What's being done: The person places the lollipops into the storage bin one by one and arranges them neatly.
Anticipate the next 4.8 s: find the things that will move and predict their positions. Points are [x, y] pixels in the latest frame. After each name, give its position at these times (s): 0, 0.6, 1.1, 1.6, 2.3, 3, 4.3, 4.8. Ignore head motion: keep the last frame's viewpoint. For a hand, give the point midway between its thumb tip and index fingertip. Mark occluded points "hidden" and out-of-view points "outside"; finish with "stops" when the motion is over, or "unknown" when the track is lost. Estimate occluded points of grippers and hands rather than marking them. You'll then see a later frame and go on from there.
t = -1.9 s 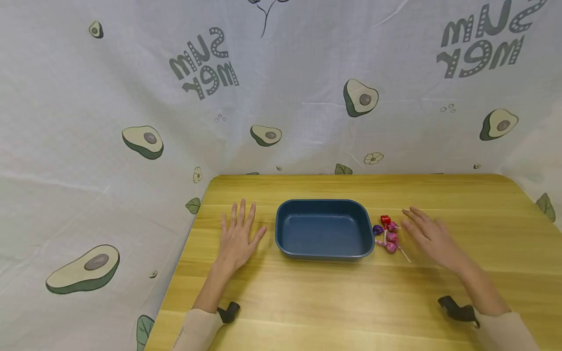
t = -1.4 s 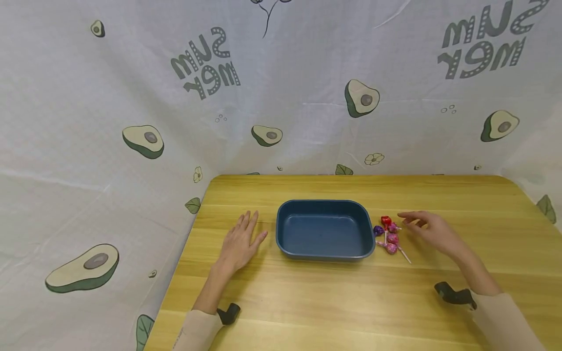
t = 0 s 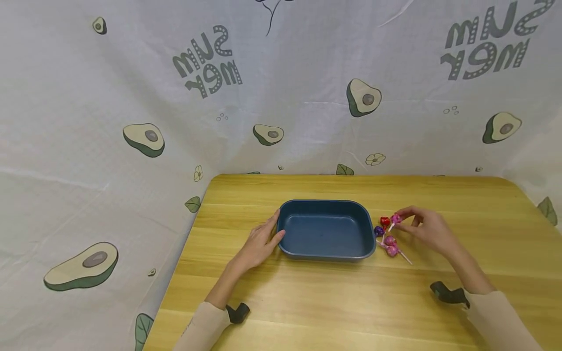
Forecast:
pink lollipop: [396, 219] [340, 214] [315, 230] [304, 226] [296, 230] stops
right hand: [409, 223] [352, 216] [326, 233] [314, 227] [307, 230] [366, 207] [399, 222] [398, 224]

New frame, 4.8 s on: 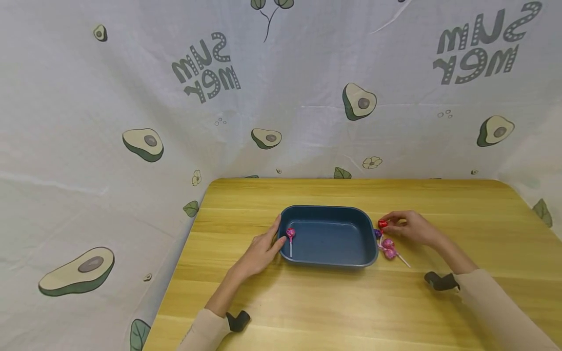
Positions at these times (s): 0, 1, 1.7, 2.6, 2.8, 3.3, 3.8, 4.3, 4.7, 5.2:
red lollipop: [383, 224] [373, 198] [312, 219] [300, 234] stops
right hand: [394, 227] [386, 199] [322, 220] [311, 235] [311, 236] [320, 221] [366, 208] [395, 224] [393, 234] [387, 238]

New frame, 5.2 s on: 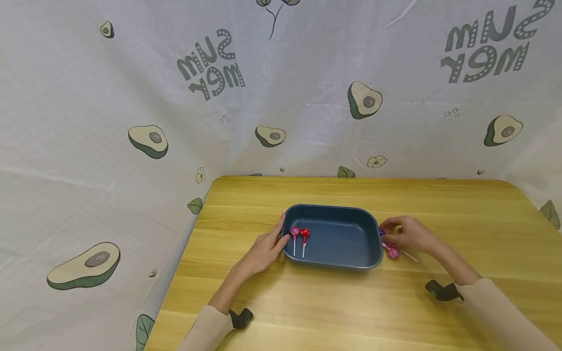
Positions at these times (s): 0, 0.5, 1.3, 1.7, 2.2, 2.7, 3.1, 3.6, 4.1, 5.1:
purple lollipop: [383, 233] [385, 230] [397, 206] [381, 201] [340, 212] [317, 229] [315, 234] stops
right hand: [391, 238] [397, 234] [410, 208] [393, 204] [351, 214] [327, 230] [325, 235] [324, 235] [324, 234] [371, 211]

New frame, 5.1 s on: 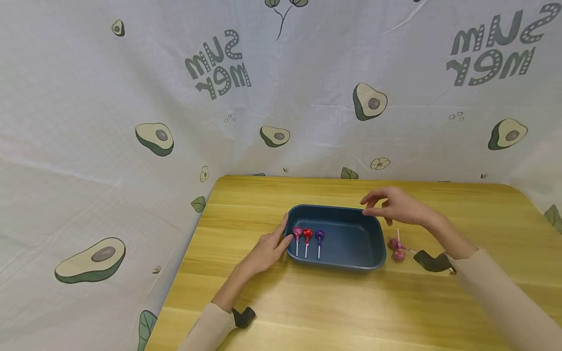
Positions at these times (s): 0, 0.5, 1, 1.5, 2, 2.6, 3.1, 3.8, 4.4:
pink lollipop: [399, 254] [399, 254] [399, 254] [400, 250] [400, 247] [397, 225] [355, 221] [333, 234] [331, 237]
right hand: [375, 212] [411, 231] [415, 257] [412, 261] [413, 252] [408, 229] [368, 225] [345, 236] [343, 236]

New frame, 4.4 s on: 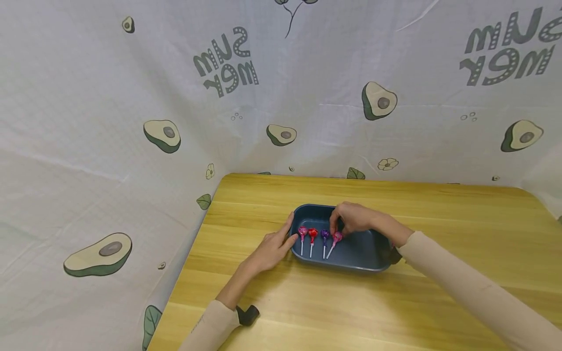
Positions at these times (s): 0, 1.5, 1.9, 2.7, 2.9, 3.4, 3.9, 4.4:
pink lollipop: [400, 245] [400, 245] [400, 245] [403, 231] [401, 222] [376, 225] [352, 235] [349, 240]
right hand: [349, 238] [408, 210] [419, 237] [413, 234] [413, 224] [386, 227] [365, 238] [362, 244]

